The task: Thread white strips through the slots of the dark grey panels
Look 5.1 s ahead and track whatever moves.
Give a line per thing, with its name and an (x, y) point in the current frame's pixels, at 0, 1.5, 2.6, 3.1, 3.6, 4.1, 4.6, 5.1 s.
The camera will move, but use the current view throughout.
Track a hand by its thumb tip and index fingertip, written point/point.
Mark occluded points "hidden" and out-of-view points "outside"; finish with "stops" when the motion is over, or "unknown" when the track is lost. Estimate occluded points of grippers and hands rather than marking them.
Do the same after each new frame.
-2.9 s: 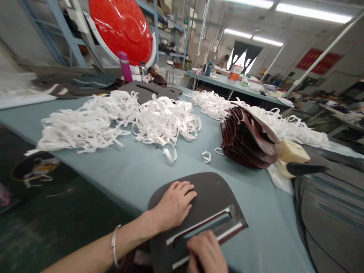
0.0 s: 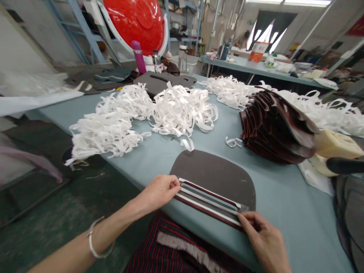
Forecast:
white strip: (209, 202) (210, 202) (201, 198) (201, 197) (201, 197) (211, 202) (209, 195) (204, 193)
left hand: (180, 186)/(179, 190) (174, 200)/(188, 191) (231, 221)/(235, 204) (235, 221)/(237, 204) (234, 221)/(234, 203) (193, 200)/(198, 184) (187, 193)/(193, 181) (217, 214)/(226, 206)
right hand: (241, 216)/(240, 220) (244, 217)/(244, 224) (241, 207)/(245, 211) (242, 208)/(246, 212) (238, 204)/(246, 208) (241, 206)/(246, 209) (241, 210)/(238, 211) (240, 210)/(239, 213)

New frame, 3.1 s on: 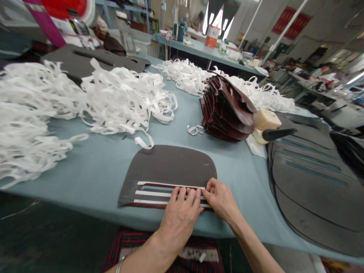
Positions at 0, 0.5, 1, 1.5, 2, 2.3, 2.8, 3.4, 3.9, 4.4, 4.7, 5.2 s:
dark grey slotted panel with brown reverse: (169, 174) (169, 174) (169, 174) (169, 174) (169, 174) (169, 174) (164, 173) (163, 172) (165, 178) (165, 181) (167, 179) (171, 177)
white strip: (165, 194) (165, 194) (175, 196) (172, 190) (168, 189) (165, 189) (158, 188) (158, 187) (146, 183) (152, 187) (167, 193) (169, 194)
left hand: (200, 205)/(200, 189) (198, 206)/(197, 189) (155, 202)/(158, 183) (145, 197)/(152, 182) (182, 206)/(190, 195) (182, 206)/(190, 195) (131, 197)/(140, 185) (128, 191)/(136, 182) (129, 192)/(136, 182) (132, 193)/(143, 180) (133, 193)/(144, 182) (134, 194)/(146, 185)
right hand: (205, 191)/(208, 193) (201, 188)/(208, 189) (204, 190)/(208, 191) (203, 193)/(202, 195) (203, 194)/(202, 196) (203, 195)/(203, 198) (181, 188)/(180, 192) (186, 185)/(184, 190) (153, 180)/(147, 183) (167, 198)/(162, 190) (196, 214)/(190, 207) (202, 211)/(193, 208)

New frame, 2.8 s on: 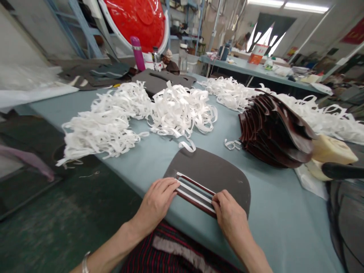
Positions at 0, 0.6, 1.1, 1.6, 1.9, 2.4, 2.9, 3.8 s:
dark grey slotted panel with brown reverse: (208, 180) (208, 179) (211, 186) (210, 189) (210, 186) (211, 186) (209, 187) (210, 184)
white strip: (195, 193) (195, 192) (187, 185) (191, 190) (203, 201) (204, 202) (189, 190) (208, 206)
left hand: (174, 193)/(182, 185) (174, 187)/(180, 182) (174, 188)/(180, 181) (174, 190)/(184, 181) (175, 190)/(184, 183) (175, 191)/(184, 186) (179, 195)/(190, 187) (193, 206)/(203, 198)
right hand: (216, 200)/(214, 205) (220, 199)/(218, 203) (191, 184)/(186, 185) (203, 206)/(198, 196) (231, 234)/(224, 224) (236, 234)/(228, 226) (197, 207)/(194, 192) (236, 246)/(224, 224)

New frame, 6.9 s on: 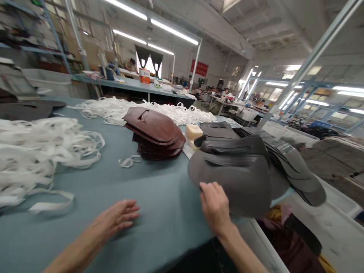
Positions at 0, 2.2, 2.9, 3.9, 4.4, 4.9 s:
dark grey slotted panel: (230, 178) outside outside outside outside outside
white strip: (52, 203) (52, 203) (52, 203) (52, 203) (23, 201) (112, 248)
left hand: (125, 200)/(133, 203) (31, 263)/(32, 258) outside/(66, 256) outside/(45, 248) (55, 213)/(67, 207) outside
right hand: (208, 188)/(204, 184) (240, 157)/(250, 154) (160, 223)/(159, 219) (145, 217)/(152, 202) (120, 213)/(125, 194) (131, 237)/(131, 247)

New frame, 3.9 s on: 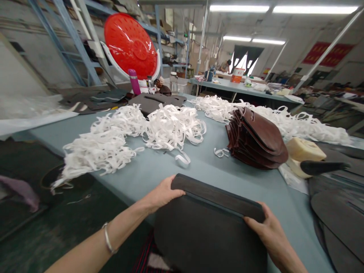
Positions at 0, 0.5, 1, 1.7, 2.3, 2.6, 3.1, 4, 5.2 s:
dark grey slotted panel: (212, 227) (202, 232) (202, 232) (202, 232) (202, 232) (202, 232) (202, 232) (202, 232) (186, 214)
white strip: (183, 159) (177, 151) (209, 214) (208, 201) (205, 200) (205, 200) (204, 196) (218, 209) (202, 193)
left hand: (185, 192)/(188, 185) (192, 167)/(196, 167) (192, 203)/(188, 208) (179, 186)/(177, 191) (178, 186)/(174, 191) (179, 186)/(174, 189) (186, 200)/(194, 191) (180, 193)/(188, 183) (146, 157)/(151, 158)
right hand: (245, 214)/(248, 205) (228, 195)/(232, 182) (234, 222)/(230, 229) (242, 213)/(243, 222) (246, 212)/(246, 221) (247, 214)/(247, 220) (213, 206)/(211, 200) (193, 196)/(190, 193) (214, 195)/(209, 192)

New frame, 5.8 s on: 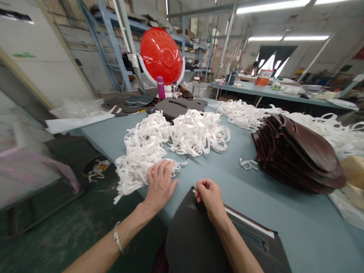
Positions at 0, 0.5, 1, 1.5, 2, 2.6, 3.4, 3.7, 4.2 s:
white strip: (181, 164) (182, 168) (233, 187) (240, 212) (248, 223) (248, 260) (232, 243) (233, 234) (232, 229)
left hand: (176, 178)/(175, 164) (172, 179)/(171, 166) (200, 186)/(199, 175) (232, 206)/(230, 207) (224, 200)/(223, 193) (233, 242)/(233, 245) (206, 223)/(201, 229) (201, 212)/(198, 217) (197, 208)/(196, 213)
right hand: (196, 184)/(195, 186) (192, 170)/(186, 169) (234, 193)/(234, 199) (240, 218)/(245, 231) (244, 230)/(251, 244) (246, 250)/(255, 265) (259, 258)/outside (264, 254)/(263, 263) (266, 250)/(265, 258)

